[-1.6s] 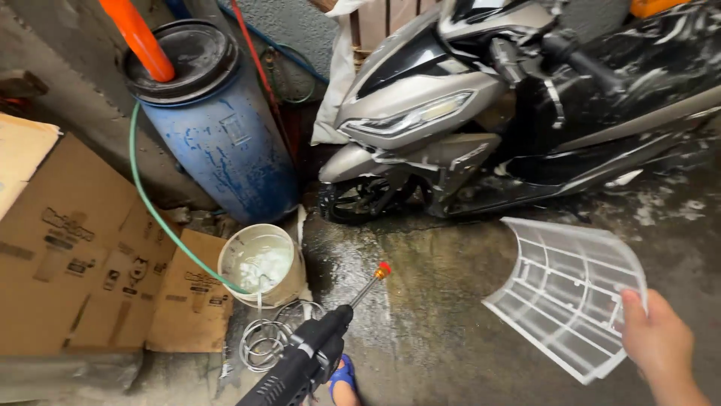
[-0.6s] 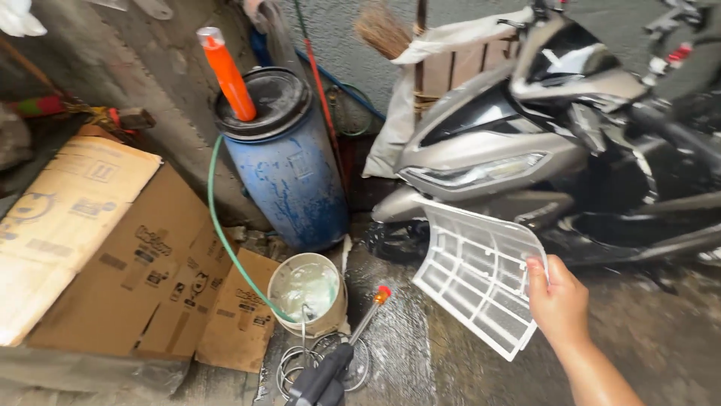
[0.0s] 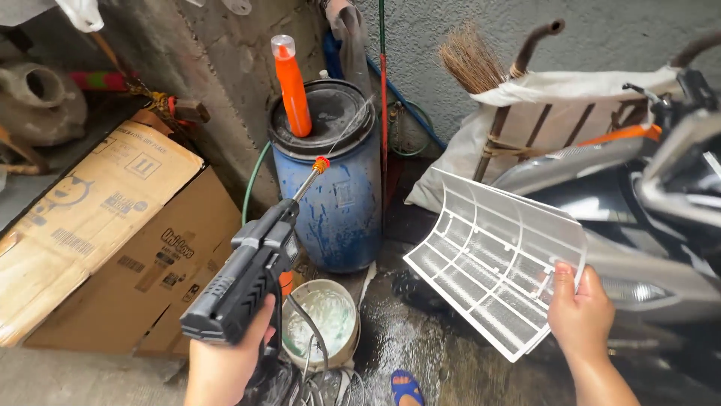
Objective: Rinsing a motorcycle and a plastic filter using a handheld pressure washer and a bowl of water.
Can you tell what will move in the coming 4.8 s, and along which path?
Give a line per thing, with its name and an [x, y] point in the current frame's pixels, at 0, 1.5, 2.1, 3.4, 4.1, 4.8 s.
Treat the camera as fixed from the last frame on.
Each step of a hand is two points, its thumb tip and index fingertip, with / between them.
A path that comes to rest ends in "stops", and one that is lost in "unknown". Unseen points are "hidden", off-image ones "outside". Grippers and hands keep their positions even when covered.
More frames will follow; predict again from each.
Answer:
black handheld pressure washer: [252, 268] [247, 187] [245, 239] outside outside [338, 355]
white plastic mesh filters: [496, 259] [480, 215] [476, 223] [492, 300] [495, 316] [486, 305]
left hand: [270, 299]/[253, 285] [265, 206]/[263, 207] [264, 265]/[261, 270] outside outside [340, 380]/[335, 386]
right hand: [566, 269]/[560, 272] [536, 212]/[532, 218] [532, 218]/[530, 226] [553, 307]/[552, 317] [558, 324]/[558, 336] [544, 308]/[543, 314]

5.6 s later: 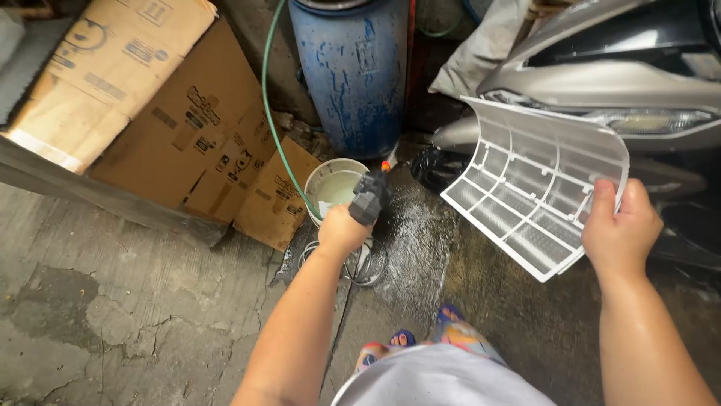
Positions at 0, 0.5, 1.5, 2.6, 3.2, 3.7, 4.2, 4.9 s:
black handheld pressure washer: [368, 196] [338, 127] [358, 12] [343, 29] [311, 42] [320, 45] [351, 29] [345, 46]
white plastic mesh filters: [534, 186] [530, 158] [514, 141] [514, 147] [506, 149] [504, 150] [509, 148] [510, 149]
left hand: [368, 219]/[363, 224] [343, 150]/[340, 165] [357, 52]/[356, 66] [346, 67]/[348, 80] [328, 74]/[321, 89] [335, 77]/[328, 90] [363, 62]/[353, 80] [366, 85]/[345, 91]
right hand: [605, 183]/[612, 208] [601, 148]/[599, 159] [583, 136]/[579, 147] [584, 141]/[578, 150] [576, 140]/[571, 150] [572, 143]/[568, 154] [578, 144]/[573, 155] [579, 146]/[574, 158]

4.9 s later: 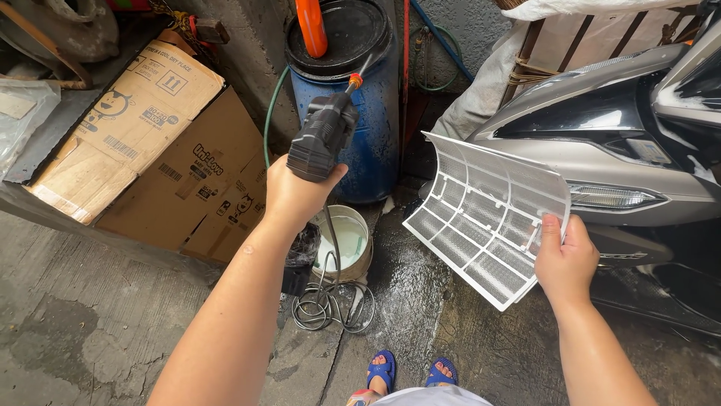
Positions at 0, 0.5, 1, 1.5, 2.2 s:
black handheld pressure washer: [322, 135] [303, 134] [302, 127] [312, 127] [280, 149]
white plastic mesh filters: [488, 217] [492, 215] [496, 219] [497, 218] [488, 171]
left hand: [341, 168]/[323, 172] [325, 162]/[314, 167] [328, 142]/[310, 134] [339, 141]/[324, 134] [306, 157]/[284, 152]
right hand: [551, 219]/[548, 229] [555, 218]/[552, 228] [560, 221]/[557, 230] [564, 220]/[561, 232] [555, 170]/[548, 179]

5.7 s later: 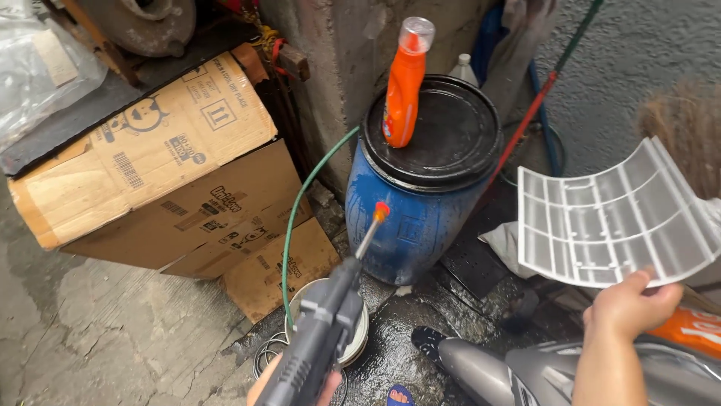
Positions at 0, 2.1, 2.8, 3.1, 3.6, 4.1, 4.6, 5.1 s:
black handheld pressure washer: [319, 336] hidden outside outside outside outside outside outside
white plastic mesh filters: [614, 223] outside outside outside outside outside outside outside
right hand: [648, 277]/[649, 271] outside outside outside outside outside outside outside

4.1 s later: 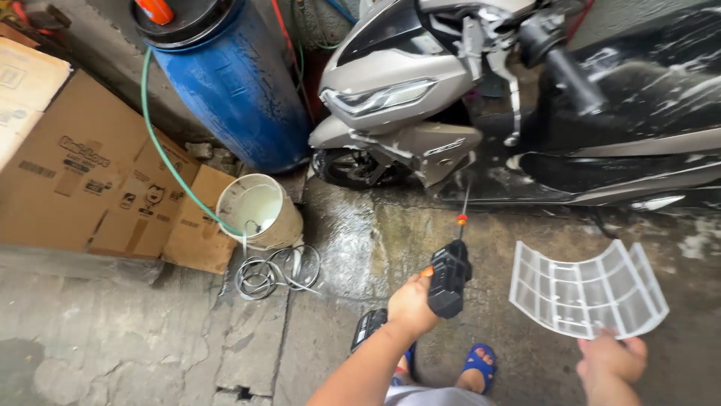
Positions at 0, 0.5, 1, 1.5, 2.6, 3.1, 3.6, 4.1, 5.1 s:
black handheld pressure washer: [448, 277] [482, 287] [474, 293] [462, 290] [475, 283] [491, 279] [530, 289] [534, 288] [516, 281]
white plastic mesh filters: [586, 293] [597, 286] [603, 287] [616, 296] [627, 302] [633, 305] [656, 317] [646, 306] [646, 307]
left hand: [445, 305]/[432, 292] [473, 315]/[464, 305] [469, 322]/[459, 314] [455, 316]/[450, 312] [468, 311]/[463, 299] [487, 310]/[477, 293] [534, 313]/[523, 293] [535, 317]/[526, 298] [514, 310]/[511, 301]
right hand: [600, 331]/[621, 330] [622, 324]/[627, 323] [631, 325]/[635, 325] [647, 335]/[649, 335] [660, 346]/[661, 345] [668, 349]/[668, 349] [685, 361]/[688, 360] [684, 350]/[685, 348] [678, 353]/[678, 355]

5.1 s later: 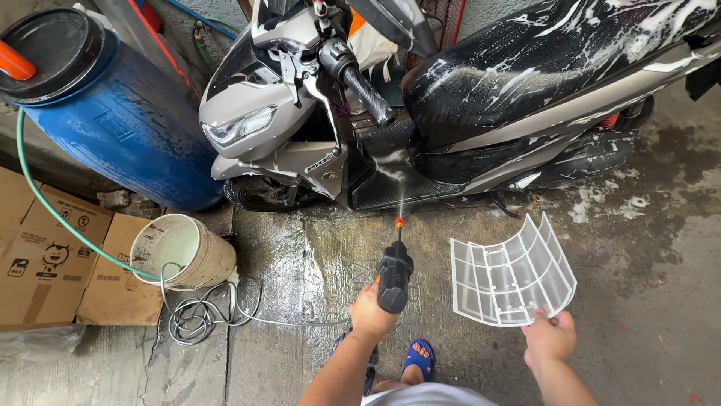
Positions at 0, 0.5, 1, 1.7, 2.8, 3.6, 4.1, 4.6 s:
black handheld pressure washer: [394, 275] [396, 271] [408, 263] [409, 237] [392, 245] [409, 266] [410, 264] [380, 262]
white plastic mesh filters: [513, 276] [516, 279] [523, 317] [526, 321] [519, 313] stops
left hand: [393, 302]/[394, 294] [394, 299]/[389, 288] [396, 297]/[393, 277] [406, 262]/[400, 257] [393, 267]/[383, 256] [402, 287]/[403, 281] [405, 286]/[407, 284] [379, 292]/[382, 284]
right hand: [539, 312]/[539, 313] [542, 315]/[544, 313] [548, 356]/[550, 356] [551, 362]/[551, 363] [545, 355]/[545, 353] stops

